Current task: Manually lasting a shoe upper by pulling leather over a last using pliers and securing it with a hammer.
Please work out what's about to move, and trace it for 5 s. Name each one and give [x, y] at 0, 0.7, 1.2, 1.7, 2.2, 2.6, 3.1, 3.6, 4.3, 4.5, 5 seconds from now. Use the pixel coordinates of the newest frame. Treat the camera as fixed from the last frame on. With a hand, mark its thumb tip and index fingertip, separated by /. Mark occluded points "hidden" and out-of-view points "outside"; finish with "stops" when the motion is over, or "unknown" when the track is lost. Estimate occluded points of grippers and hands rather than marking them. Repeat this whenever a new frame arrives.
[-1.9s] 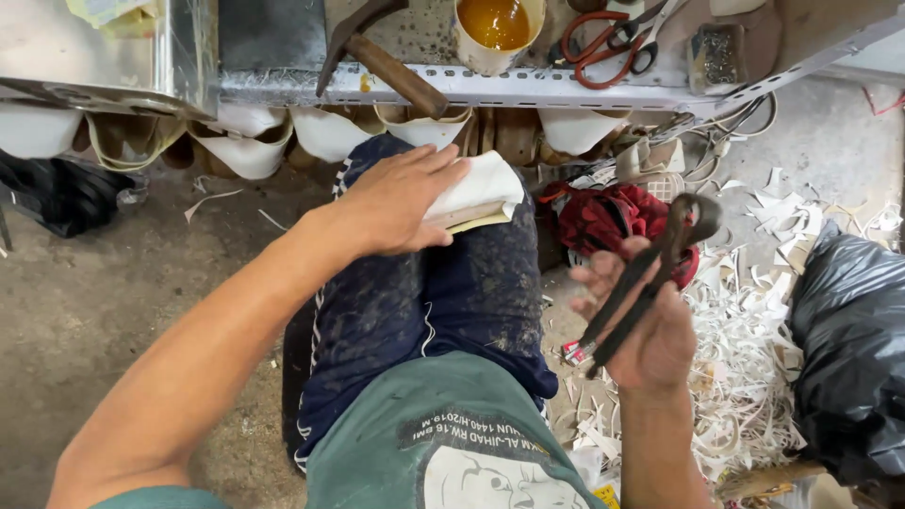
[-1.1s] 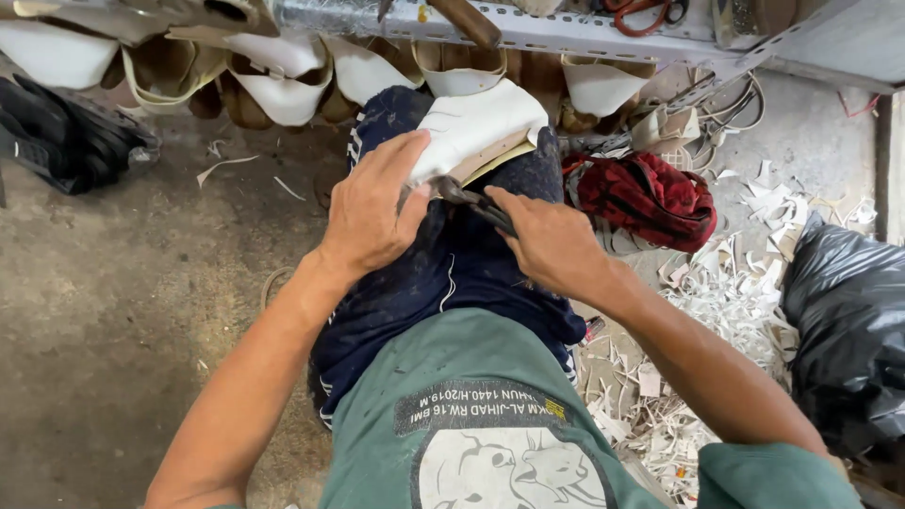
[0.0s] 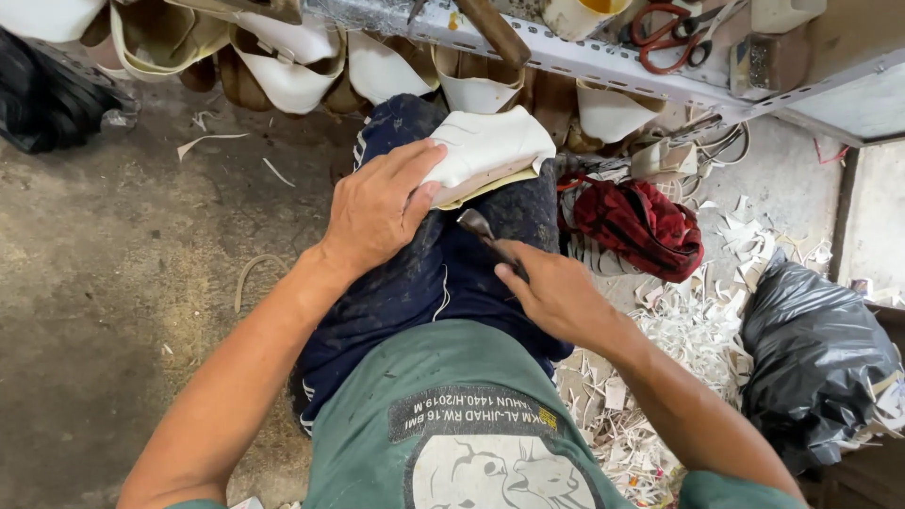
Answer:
white leather shoe on a last: [474, 158] [486, 139] [486, 142] [493, 144] [493, 142] [495, 138] [486, 156] [501, 159] [500, 166] [500, 167] [505, 161]
dark metal lasting pliers: [498, 247] [501, 197] [506, 210] [497, 221] [492, 247] [506, 203] [503, 260] [499, 235] [504, 241] [502, 260] [505, 234]
left hand: [434, 184]/[443, 152] [440, 155]/[457, 134] [454, 175]/[456, 142] [461, 174]/[457, 136] [454, 165]/[460, 131] [452, 162]/[460, 130] [449, 163]/[462, 136] [460, 191]/[471, 167] [469, 201]/[471, 162] [461, 199]/[464, 159] [462, 193]/[470, 157]
right hand: [496, 268]/[495, 248] [512, 211]/[505, 185] [516, 223]/[508, 211] [513, 237]/[520, 229] [503, 255]/[498, 237] [513, 218]/[517, 241] [513, 272]/[509, 266] [511, 251]/[501, 239] [517, 252]/[510, 245] [510, 272]/[503, 257] [513, 246]/[510, 233]

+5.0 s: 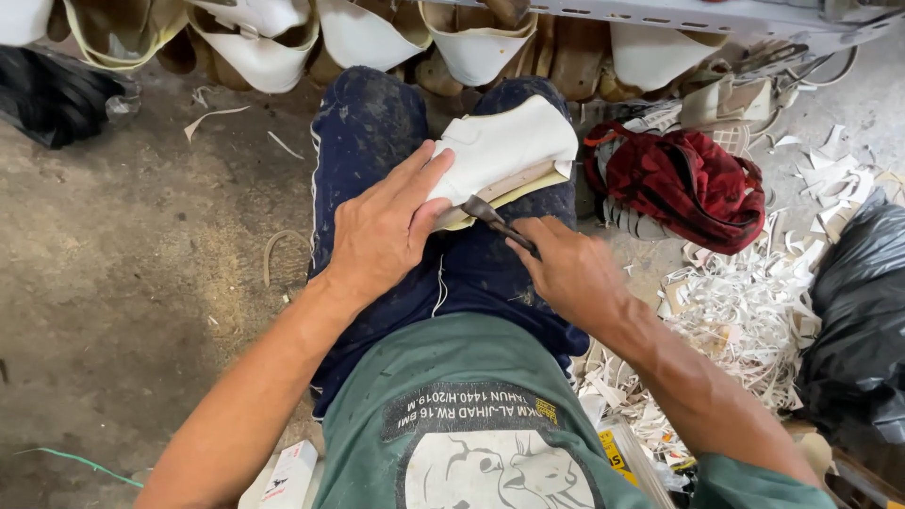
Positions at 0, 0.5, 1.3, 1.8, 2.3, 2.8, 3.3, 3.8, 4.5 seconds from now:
white leather shoe on a last: [492, 160] [489, 167] [445, 168] [448, 175] [452, 169] stops
dark metal lasting pliers: [506, 230] [509, 266] [527, 284] stops
wooden-handled cobbler's hammer: [509, 9] [509, 9] [522, 28] [478, 85] [497, 165] [513, 192] [499, 203] [518, 214] [511, 224]
left hand: [442, 203]/[451, 157] [472, 218]/[466, 146] [427, 180]/[409, 145] [432, 188]/[417, 150] [448, 203]/[418, 151] [457, 205]/[419, 146] [463, 211]/[421, 149] [478, 228]/[421, 151] [474, 226]/[417, 148]
right hand: [514, 246]/[513, 229] [515, 294]/[520, 283] [505, 63]/[511, 78] [458, 109]/[485, 98] [473, 184]/[495, 154] [472, 207]/[485, 184] [468, 217]/[467, 195] [476, 232]/[487, 201] [482, 234]/[475, 209]

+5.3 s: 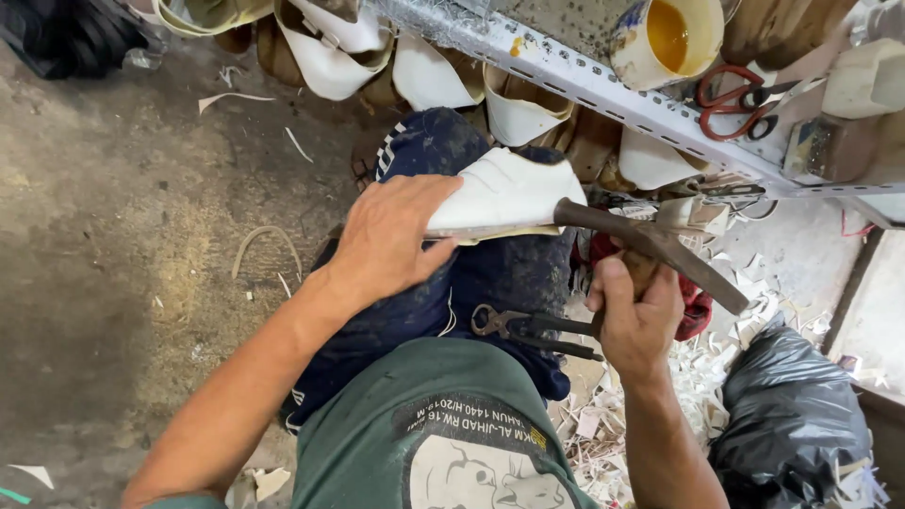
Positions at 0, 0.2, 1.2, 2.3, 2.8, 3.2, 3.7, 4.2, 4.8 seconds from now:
white leather shoe on a last: [488, 198] [500, 197] [491, 194] [494, 221] [489, 220] [486, 219] [488, 216] [498, 223] [518, 266]
wooden-handled cobbler's hammer: [645, 252] [599, 252] [583, 253] [698, 251] [606, 235] [548, 246] [575, 212] outside [583, 22]
left hand: [457, 251]/[463, 185] [487, 238]/[466, 187] [476, 229]/[453, 184] [464, 219]/[448, 200] [462, 216]/[449, 199] [459, 217]/[444, 202] [460, 227]/[447, 200] [530, 237]/[509, 150] [509, 301]/[518, 213]
right hand: [609, 256]/[595, 271] [561, 263]/[552, 288] [551, 268]/[564, 263] [622, 257]/[617, 251] [540, 239]/[558, 239] [515, 249]/[513, 229] [536, 210]/[549, 210] [502, 19]/outside [527, 329]/[538, 314]

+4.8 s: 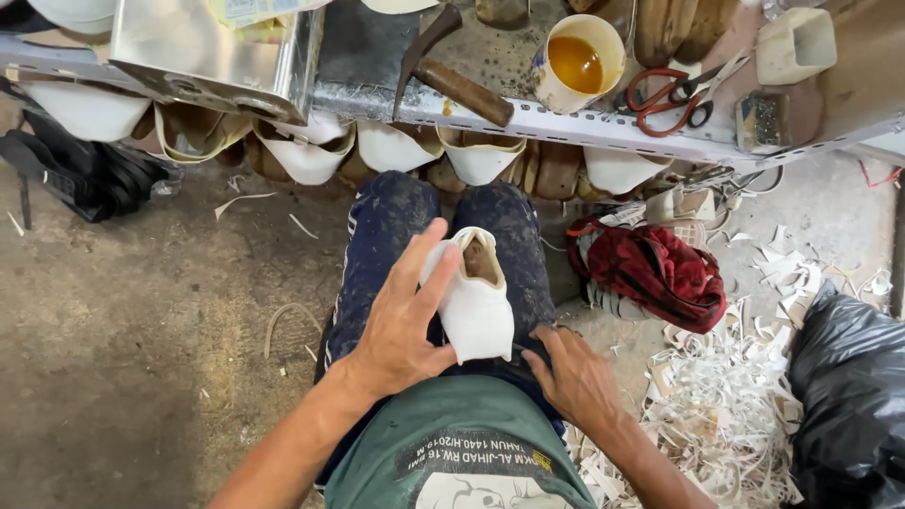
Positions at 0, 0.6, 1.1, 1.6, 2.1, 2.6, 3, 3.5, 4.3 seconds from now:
white leather shoe on a last: [471, 297] [465, 298] [447, 214] [449, 197] [461, 189] [461, 191] [459, 176] [463, 172] [476, 180]
dark metal lasting pliers: [534, 353] [562, 325] [492, 296] [477, 269] [477, 251] [483, 249] [483, 218] [497, 230] [497, 235]
left hand: [477, 330]/[451, 253] [456, 325]/[482, 286] [419, 252]/[387, 205] [431, 224]/[432, 195] [429, 219]/[431, 188] [426, 225]/[433, 190] [437, 195]/[444, 151] [434, 192]/[448, 166] [442, 216]/[463, 188]
right hand: [528, 353]/[539, 336] [545, 346]/[532, 353] [487, 316]/[490, 316] [473, 298]/[477, 293] [471, 275]/[469, 278] [485, 275]/[487, 282] [486, 244]/[483, 245] [499, 260]/[495, 277] [500, 264]/[505, 280]

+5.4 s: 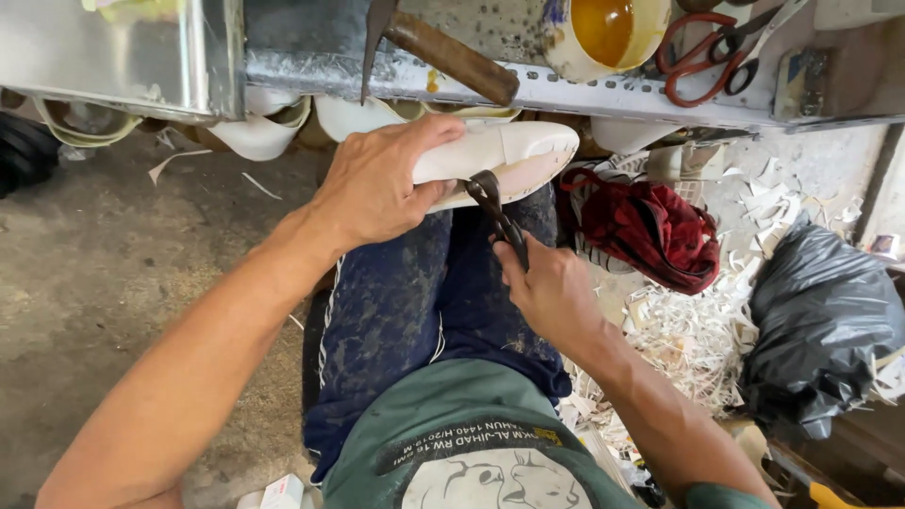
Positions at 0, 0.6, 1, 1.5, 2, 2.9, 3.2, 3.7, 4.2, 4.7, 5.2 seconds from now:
white leather shoe on a last: [481, 163] [482, 177] [474, 217] [486, 231] [477, 197] [480, 199] [475, 226] [474, 227] [464, 212] [467, 230] [478, 236]
dark metal lasting pliers: [502, 222] [480, 242] [469, 279] [469, 277] [520, 278] [510, 258] [475, 303] [474, 288] [460, 323] [473, 296] [462, 307]
left hand: [450, 184]/[465, 130] [433, 213]/[457, 137] [418, 250]/[458, 204] [464, 256]/[465, 204] [464, 211]/[454, 161] [465, 232]/[461, 145] [431, 273]/[450, 205] [420, 276]/[431, 225] [413, 264]/[406, 213] [400, 284]/[426, 249] [397, 299]/[430, 254]
right hand: [498, 248]/[504, 260] [472, 262]/[476, 251] [464, 305]/[473, 296] [462, 299]/[472, 294] [511, 308]/[541, 267] [506, 279]/[530, 247] [480, 325]/[477, 304] [491, 313]/[484, 299] [469, 342]/[473, 327] [482, 320]/[472, 295] [463, 322]/[475, 327]

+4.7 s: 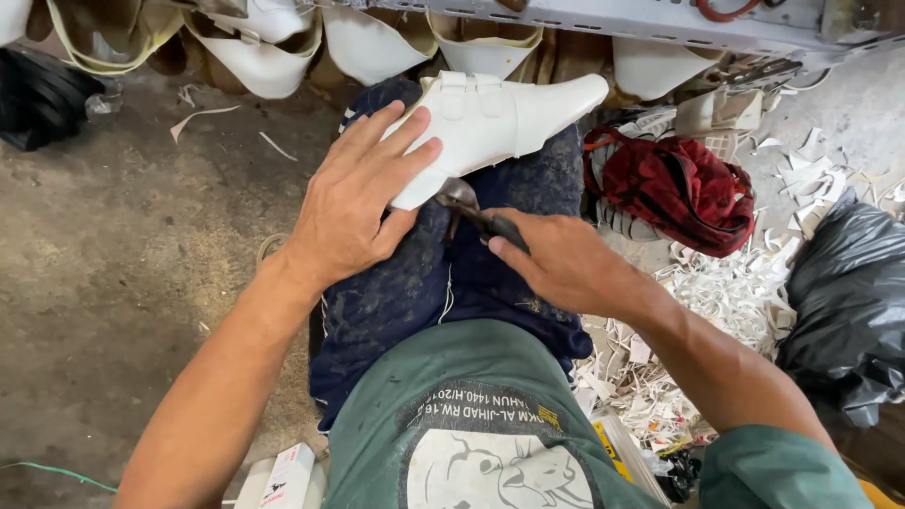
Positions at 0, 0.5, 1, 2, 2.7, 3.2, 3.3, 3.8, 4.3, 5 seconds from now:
white leather shoe on a last: [478, 127] [490, 146] [490, 128] [505, 139] [510, 117] [508, 119] [507, 116] [495, 148] [479, 153] [473, 156]
dark metal lasting pliers: [485, 219] [474, 240] [480, 236] [505, 217] [515, 166] [518, 175] [516, 171] [606, 242] [557, 264] [535, 214]
left hand: [406, 193]/[433, 143] [405, 223]/[438, 158] [439, 167]/[452, 115] [452, 189]/[465, 124] [478, 146]/[460, 77] [464, 148]/[461, 80] [465, 148]/[465, 77] [455, 226]/[451, 119] [546, 159]/[554, 95] [461, 175]/[493, 118]
right hand: [494, 241]/[485, 223] [475, 255]/[488, 262] [484, 255]/[492, 269] [506, 231]/[521, 234] [519, 205]/[529, 150] [521, 205]/[534, 150] [520, 207]/[541, 150] [640, 235]/[586, 203] [535, 287]/[527, 282] [547, 249]/[563, 236]

